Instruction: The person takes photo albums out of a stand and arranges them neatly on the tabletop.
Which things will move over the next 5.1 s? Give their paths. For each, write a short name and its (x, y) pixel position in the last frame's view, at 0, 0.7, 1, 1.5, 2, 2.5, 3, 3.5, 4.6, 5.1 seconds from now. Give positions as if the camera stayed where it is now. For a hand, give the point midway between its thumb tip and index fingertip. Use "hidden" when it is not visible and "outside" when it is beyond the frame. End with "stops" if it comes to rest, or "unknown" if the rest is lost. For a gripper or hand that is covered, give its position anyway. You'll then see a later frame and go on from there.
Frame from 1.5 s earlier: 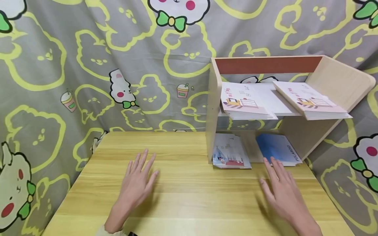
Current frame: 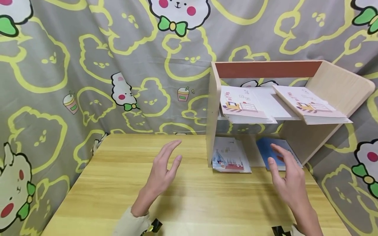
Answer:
left hand: (181, 150) (194, 143) (199, 140) (206, 136) (212, 130) (216, 123) (222, 118) (224, 112) (227, 110) (225, 116)
right hand: (273, 153) (273, 146) (276, 145) (279, 139) (278, 134) (279, 129) (277, 122) (274, 118) (268, 114) (268, 120)

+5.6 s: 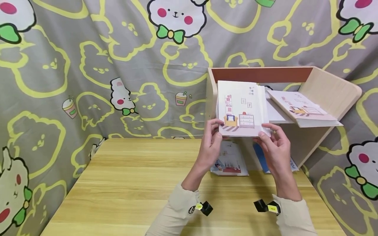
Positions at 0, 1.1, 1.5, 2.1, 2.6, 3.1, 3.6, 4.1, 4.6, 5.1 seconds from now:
white photo album with pink room illustration: (243, 109) (244, 119) (239, 120) (228, 124) (222, 126) (215, 125) (210, 126) (201, 124) (195, 125) (188, 126)
left hand: (222, 127) (221, 139) (215, 143) (203, 146) (197, 146) (190, 146) (185, 146) (177, 143) (170, 145) (165, 145)
right hand: (263, 128) (264, 140) (260, 142) (248, 145) (242, 147) (235, 147) (230, 146) (222, 143) (216, 144) (209, 144)

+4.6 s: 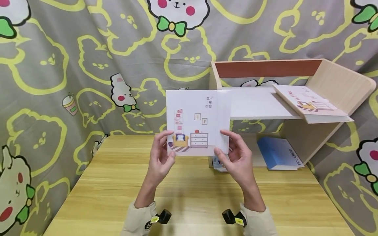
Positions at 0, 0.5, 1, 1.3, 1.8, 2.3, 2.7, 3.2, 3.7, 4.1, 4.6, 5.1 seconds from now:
white photo album with pink room illustration: (198, 123) (192, 124) (182, 126) (180, 126) (180, 128) (179, 129) (176, 130) (174, 131) (169, 132) (164, 133) (159, 135) (155, 136)
left hand: (173, 143) (167, 143) (159, 143) (157, 142) (160, 143) (158, 142) (156, 143) (155, 144) (150, 144) (145, 145) (140, 146) (137, 147)
right hand: (220, 142) (213, 142) (202, 142) (199, 141) (199, 141) (197, 141) (193, 142) (191, 142) (185, 142) (179, 143) (173, 144) (170, 144)

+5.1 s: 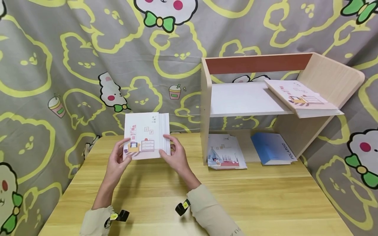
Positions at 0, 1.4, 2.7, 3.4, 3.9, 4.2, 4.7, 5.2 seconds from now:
white photo album with pink room illustration: (146, 136) (142, 141) (142, 147) (142, 148) stops
left hand: (128, 148) (124, 151) (125, 156) stops
right hand: (162, 144) (155, 147) (153, 153) (153, 154) stops

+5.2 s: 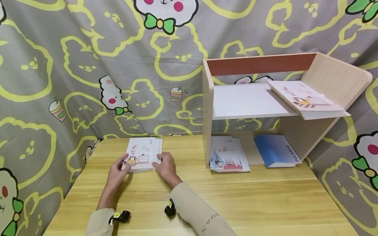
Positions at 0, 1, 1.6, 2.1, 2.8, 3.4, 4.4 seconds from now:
left hand: (127, 161) (124, 160) (126, 157) (128, 155) (134, 154) (136, 152) (147, 151)
right hand: (154, 160) (155, 157) (158, 156) (163, 157) (173, 152) (180, 148) (189, 144)

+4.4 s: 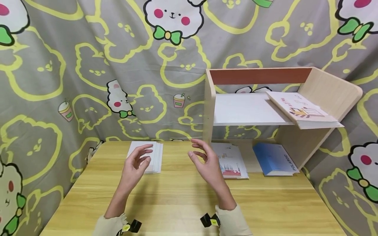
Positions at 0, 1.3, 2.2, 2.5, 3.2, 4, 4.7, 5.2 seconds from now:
left hand: (150, 152) (170, 147) (190, 147) (195, 147) (216, 152) (233, 151) (252, 149) (263, 144)
right hand: (191, 147) (208, 143) (228, 145) (234, 145) (252, 148) (270, 152) (293, 153) (312, 148)

